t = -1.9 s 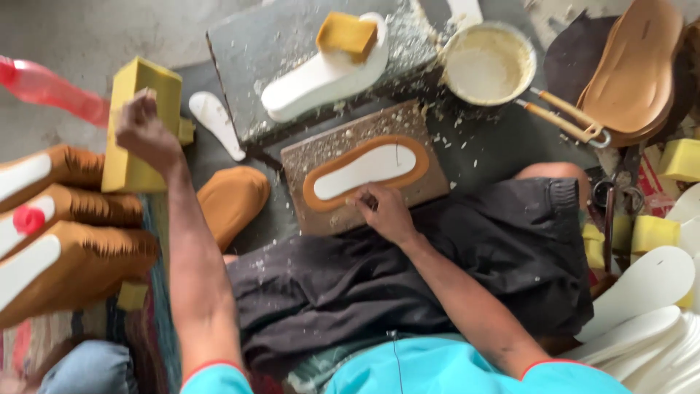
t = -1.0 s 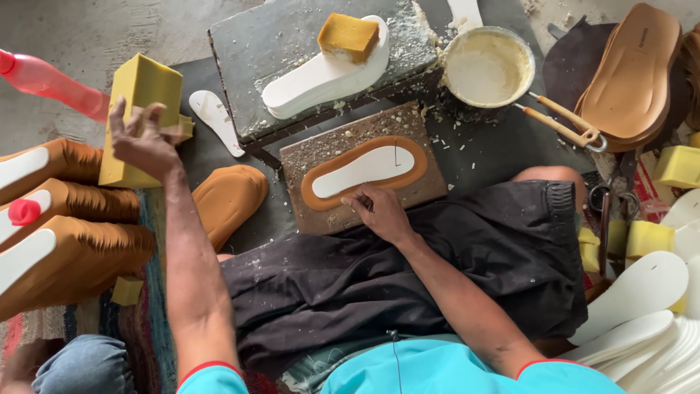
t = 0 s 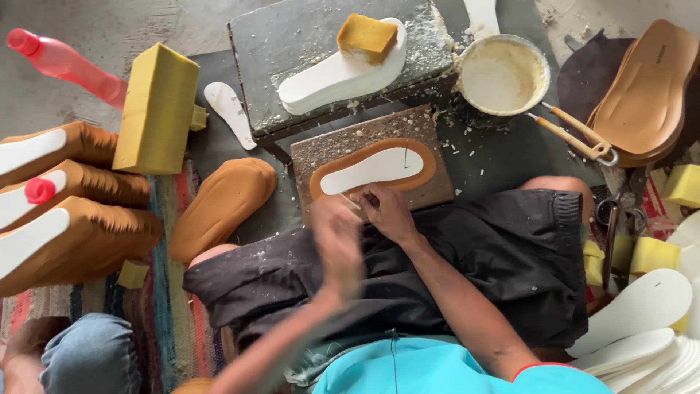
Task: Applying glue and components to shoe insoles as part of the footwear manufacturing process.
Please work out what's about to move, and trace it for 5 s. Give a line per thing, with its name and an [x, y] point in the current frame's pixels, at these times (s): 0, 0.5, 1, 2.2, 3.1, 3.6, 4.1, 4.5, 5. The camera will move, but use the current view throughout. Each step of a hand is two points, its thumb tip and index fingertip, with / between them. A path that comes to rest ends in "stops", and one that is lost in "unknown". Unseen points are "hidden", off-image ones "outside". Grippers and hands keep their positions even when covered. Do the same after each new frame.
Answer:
yellow glue sponge: [366, 38] [366, 38] [366, 38] [460, 57] [370, 15] outside [357, 26] [325, 53] [366, 3]
white foam insole: [341, 73] [341, 73] [341, 73] [341, 73] [341, 73] [341, 73] [341, 73] [341, 73] [280, 62]
left hand: [339, 212]/[348, 220] [416, 275]/[416, 268] [242, 178]/[237, 176] [268, 92]/[274, 78] [269, 87]/[277, 72] [282, 78]/[283, 70] outside [278, 92]/[279, 72] [207, 60]/[199, 43]
right hand: [353, 197]/[361, 197] [351, 200]/[358, 202] [360, 201]/[364, 198] [471, 66]/[462, 43] [384, 28]/[359, 21] [400, 6]/outside [292, 114]/[284, 94] [339, 78]/[326, 44] [366, 26]/outside

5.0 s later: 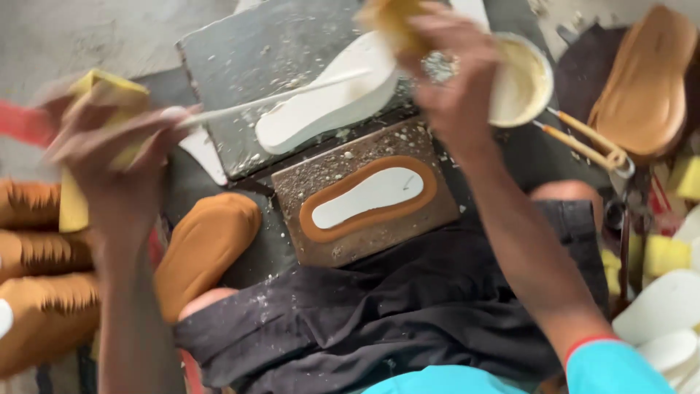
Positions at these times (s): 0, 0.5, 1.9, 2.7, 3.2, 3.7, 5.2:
yellow glue sponge: [394, 22] [362, 54] stops
white foam insole: [279, 98] [286, 169] [246, 98] [246, 98] [246, 98] [246, 98] [243, 72]
tan insole cover: hidden hidden [196, 263] [395, 207] [376, 173] [366, 188] [373, 199]
left hand: [193, 132]/[179, 112] [196, 234]/[178, 219] [187, 230]/[184, 225] [316, 249]/[316, 234] [305, 203]/[297, 185] [306, 204]/[293, 198] [207, 131]/[212, 124]
right hand: [404, 60]/[412, 23] [364, 105]/[368, 60] [494, 145]/[502, 144] [451, 172]/[446, 174] [431, 160]/[438, 156] [426, 174]/[433, 168] [473, 130]/[484, 131]

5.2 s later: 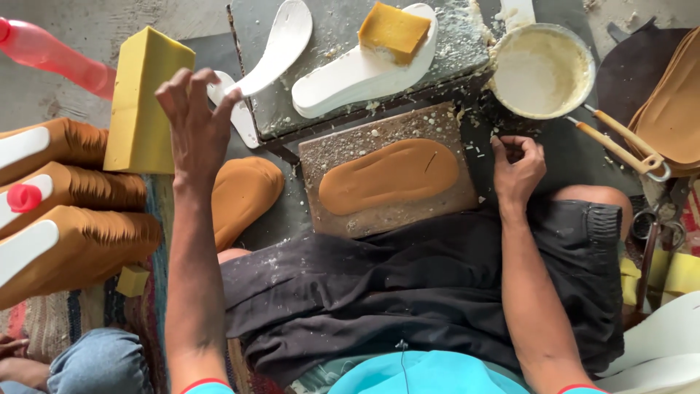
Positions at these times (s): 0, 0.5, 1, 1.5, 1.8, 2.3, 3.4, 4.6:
white foam insole: [276, 53] [253, 135] [372, 223] [389, 169] [389, 167] [387, 173] [380, 184] [389, 179]
tan insole cover: [241, 197] [241, 197] [241, 197] [241, 197] [241, 197] [241, 197] [241, 197] [232, 216]
left hand: [234, 107]/[239, 100] [158, 182]/[147, 177] [293, 238]/[288, 228] [314, 196]/[275, 168] [314, 193]/[284, 170] [320, 193]/[293, 174] [332, 195]/[308, 182] [218, 196]/[215, 195]
right hand: [496, 139]/[507, 141] [426, 159]/[447, 126] [445, 214]/[449, 200] [456, 163]/[471, 142] [453, 160]/[470, 141] [444, 161]/[463, 152] [421, 210]/[389, 183] [505, 151]/[508, 156]

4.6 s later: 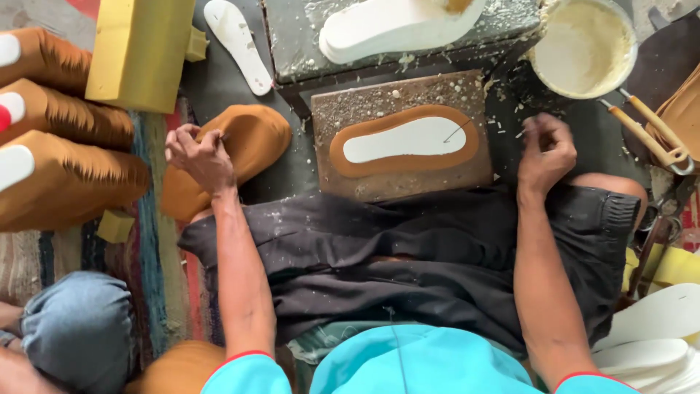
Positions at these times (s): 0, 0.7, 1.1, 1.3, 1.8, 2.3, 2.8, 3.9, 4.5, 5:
yellow glue sponge: [456, 4] hidden hidden hidden hidden hidden outside outside outside [363, 45]
tan insole cover: [235, 151] [397, 177] [420, 100] [416, 98] [402, 123] [402, 123] [400, 145] stops
left hand: [218, 133]/[215, 131] [341, 211]/[347, 172] [340, 121]/[334, 98] [327, 119]/[319, 101] [333, 131]/[321, 121] [328, 125]/[312, 117] [338, 33]/[333, 5] [332, 10]/outside [353, 7]/outside unknown
right hand: [530, 121]/[531, 126] [461, 172]/[455, 162] [485, 105]/[489, 95] [485, 98]/[491, 97] [452, 122]/[466, 118] [469, 113]/[483, 111] outside outside outside [359, 67]/[360, 33]

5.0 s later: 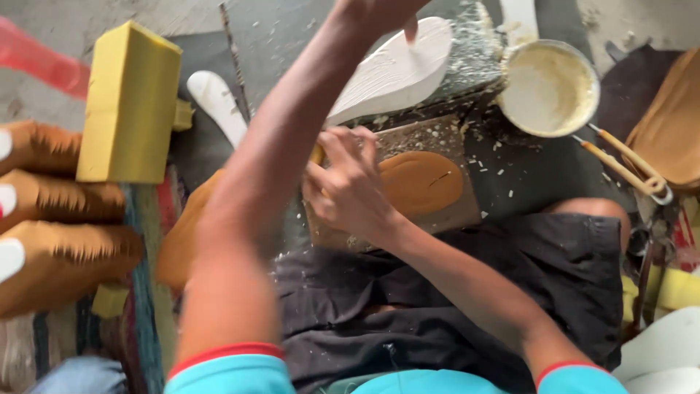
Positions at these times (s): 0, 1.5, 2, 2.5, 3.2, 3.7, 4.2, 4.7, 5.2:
yellow glue sponge: [316, 153] [405, 57] hidden hidden hidden hidden hidden hidden hidden
white foam insole: [388, 72] [353, 217] [360, 191] [372, 191] [377, 197] [374, 186] [374, 186] hidden hidden
tan insole cover: [184, 235] [184, 235] [184, 235] [184, 235] [184, 235] [203, 230] [354, 266] [383, 184] [380, 182]
right hand: [316, 177]/[310, 151] [434, 217]/[435, 195] [427, 176]/[435, 156] [430, 188]/[422, 185] [409, 225]/[381, 198] [528, 181]/[526, 190] [395, 259]/[389, 245] [446, 173]/[446, 163] [432, 173]/[439, 164]

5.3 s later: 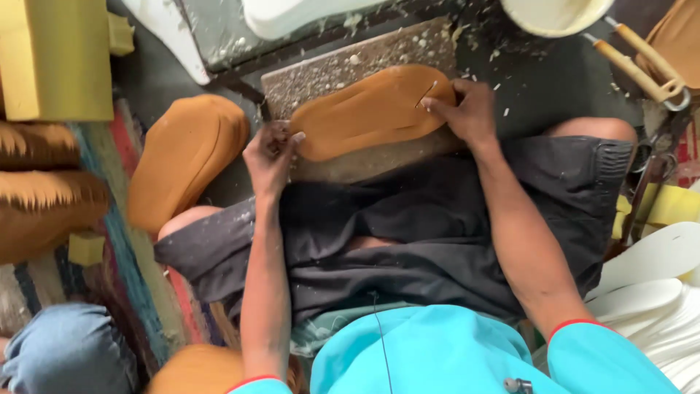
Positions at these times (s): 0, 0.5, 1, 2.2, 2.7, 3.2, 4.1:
yellow glue sponge: hidden hidden hidden outside outside [343, 22] outside
white foam insole: [306, 11] [306, 11] [306, 11] [306, 11] [306, 11] [306, 11] outside
left hand: [297, 138]/[287, 130] [285, 131]/[266, 127] [269, 35]/[264, 25] [264, 35]/[278, 20] unknown
right hand: [429, 103]/[439, 93] [429, 88]/[452, 83] unknown

